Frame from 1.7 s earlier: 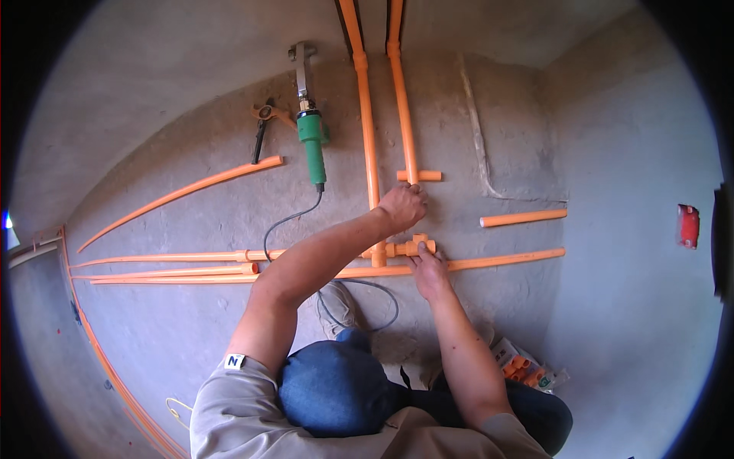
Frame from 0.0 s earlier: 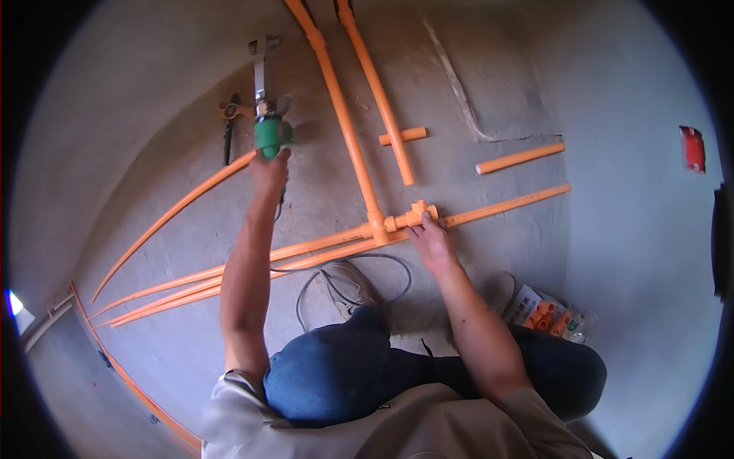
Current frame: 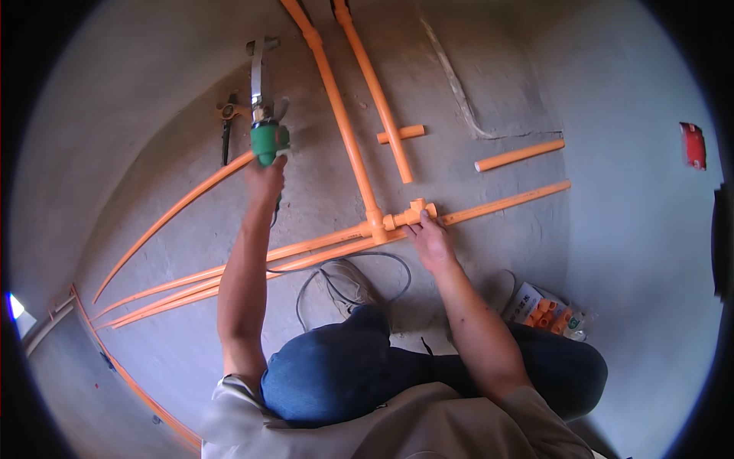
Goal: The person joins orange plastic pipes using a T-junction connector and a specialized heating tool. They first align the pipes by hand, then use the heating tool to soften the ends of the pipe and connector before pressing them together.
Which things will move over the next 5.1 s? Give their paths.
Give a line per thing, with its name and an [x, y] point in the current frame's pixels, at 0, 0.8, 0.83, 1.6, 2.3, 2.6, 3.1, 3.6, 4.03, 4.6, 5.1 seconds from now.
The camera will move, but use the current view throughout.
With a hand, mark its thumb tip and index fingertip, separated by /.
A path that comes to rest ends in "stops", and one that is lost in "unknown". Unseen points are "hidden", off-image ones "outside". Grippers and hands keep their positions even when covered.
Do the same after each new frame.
green pipe heating tool: [264, 129] [328, 224] [328, 224] [359, 206] [357, 212] [360, 211] [353, 212] [357, 213] [357, 213] [359, 208] [360, 206]
left hand: [285, 151]/[280, 160] [290, 255]/[276, 241] [290, 255]/[277, 240] [318, 232]/[298, 218] [326, 242]/[303, 230] [330, 241]/[307, 230] [324, 241]/[303, 231] [329, 242]/[305, 231] [330, 243]/[307, 233] [328, 240]/[304, 227] [327, 235]/[305, 222]
right hand: [423, 207]/[418, 202] [417, 217]/[414, 213] [416, 217]/[413, 212] [415, 221]/[412, 215] [415, 215]/[409, 214] [413, 209]/[406, 208] [413, 209]/[408, 208] [412, 209]/[407, 208] [409, 209]/[410, 221] [413, 205]/[416, 220] [413, 205]/[417, 221]

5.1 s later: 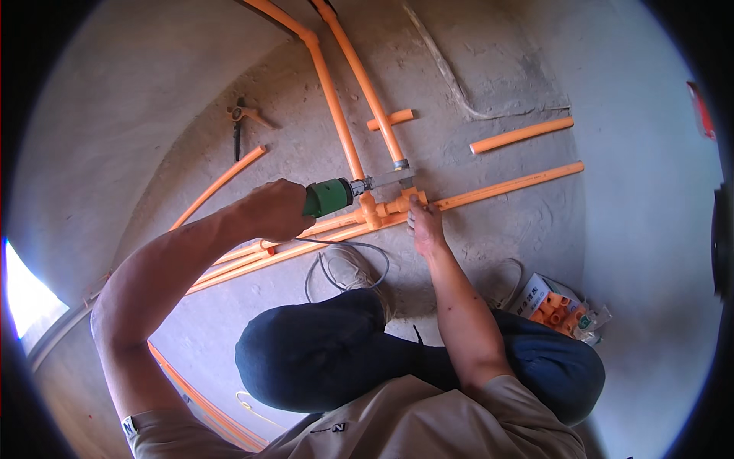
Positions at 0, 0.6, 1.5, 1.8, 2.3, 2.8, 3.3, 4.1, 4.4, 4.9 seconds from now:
green pipe heating tool: [342, 193] [343, 194] [343, 193] [342, 193] [341, 192] [345, 197] [341, 193] [351, 188] [358, 182] [342, 189]
left hand: [311, 220]/[294, 210] [311, 223]/[293, 214] [312, 221]/[294, 211] [310, 222]/[292, 212] [310, 220]/[292, 209] [313, 225]/[297, 214] [311, 222]/[293, 215] [314, 218]/[297, 210] [324, 213]/[300, 210] [301, 218]/[291, 209]

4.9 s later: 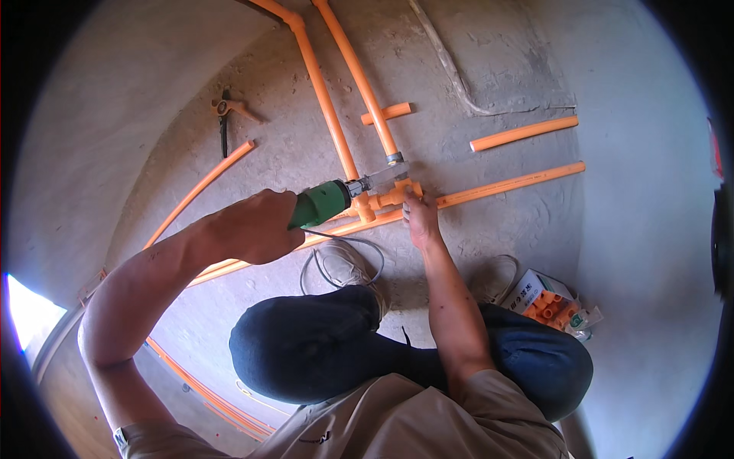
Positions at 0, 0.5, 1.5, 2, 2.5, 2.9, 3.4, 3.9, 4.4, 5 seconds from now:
green pipe heating tool: [336, 196] [322, 199] [346, 192] [318, 199] [316, 200] [337, 195] [326, 197] [318, 199] [340, 192] [345, 192]
left hand: [294, 230]/[283, 218] [281, 229]/[276, 215] [317, 233]/[290, 217] [282, 230]/[277, 212] [283, 227]/[279, 213] [302, 229]/[286, 216] [287, 231]/[280, 212] [282, 226]/[277, 211] [310, 225]/[287, 212] [314, 226]/[291, 210]

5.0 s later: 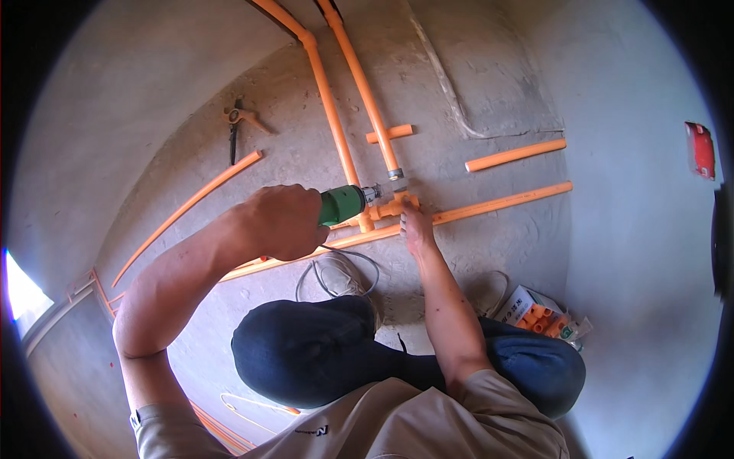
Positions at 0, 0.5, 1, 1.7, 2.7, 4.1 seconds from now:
left hand: [322, 229]/[300, 213] [325, 211]/[304, 221] [329, 205]/[318, 222] [338, 221]/[316, 233] [334, 230]/[313, 231] [316, 212]/[316, 200]

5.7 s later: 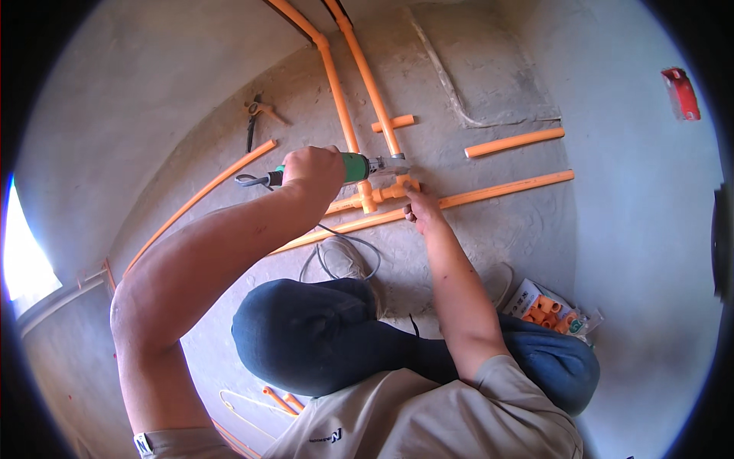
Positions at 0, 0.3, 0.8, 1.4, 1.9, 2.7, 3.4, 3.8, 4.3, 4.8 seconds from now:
green pipe heating tool: [354, 168] [354, 168] [354, 170] [362, 171] [351, 169] [346, 146] [353, 136] [355, 131] [307, 144] [213, 182]
left hand: [319, 177]/[319, 162] [319, 180]/[321, 162] [321, 176]/[321, 160] [322, 184]/[324, 166] [323, 188]/[324, 171] [317, 190]/[326, 179] [320, 190]/[330, 182] [334, 183]/[339, 171] [269, 205]/[271, 198] [241, 220]/[236, 222]
right hand: [402, 179]/[404, 183] [405, 176]/[406, 183] [405, 182]/[406, 186] [410, 187]/[414, 190] [408, 132]/[416, 133] [388, 138]/[397, 132] [387, 139]/[396, 133] [388, 140]/[398, 133] [397, 139]/[408, 135] [467, 211]/[476, 205]

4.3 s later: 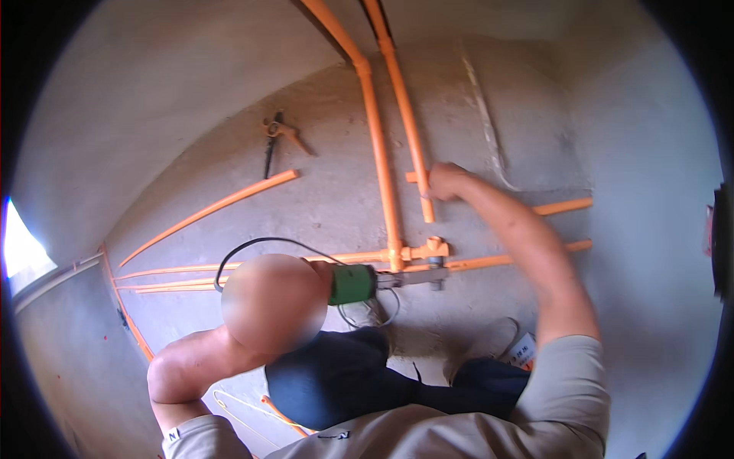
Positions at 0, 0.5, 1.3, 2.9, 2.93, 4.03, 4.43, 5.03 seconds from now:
green pipe heating tool: [361, 282] [226, 233] [219, 171] stops
orange T-junction connector: [435, 248] [435, 248] [435, 248] [422, 237] stops
long orange pipe with elbow: [411, 131] [404, 143] [404, 143] [404, 143] [404, 143] [404, 143] [404, 143] [406, 151]
left hand: [291, 286]/[293, 278] [246, 264]/[240, 263] [238, 190]/[226, 192] [380, 183]/[379, 184] [379, 183]/[378, 184] [378, 181]/[379, 190] [384, 190]/[383, 199] [406, 129]/[405, 142]
right hand: [419, 191]/[428, 184] [489, 302]/[497, 297] [466, 250]/[468, 251] [431, 233]/[433, 231] [431, 233]/[434, 230] [430, 232]/[433, 224] [427, 234]/[424, 231] [426, 235]/[418, 237]

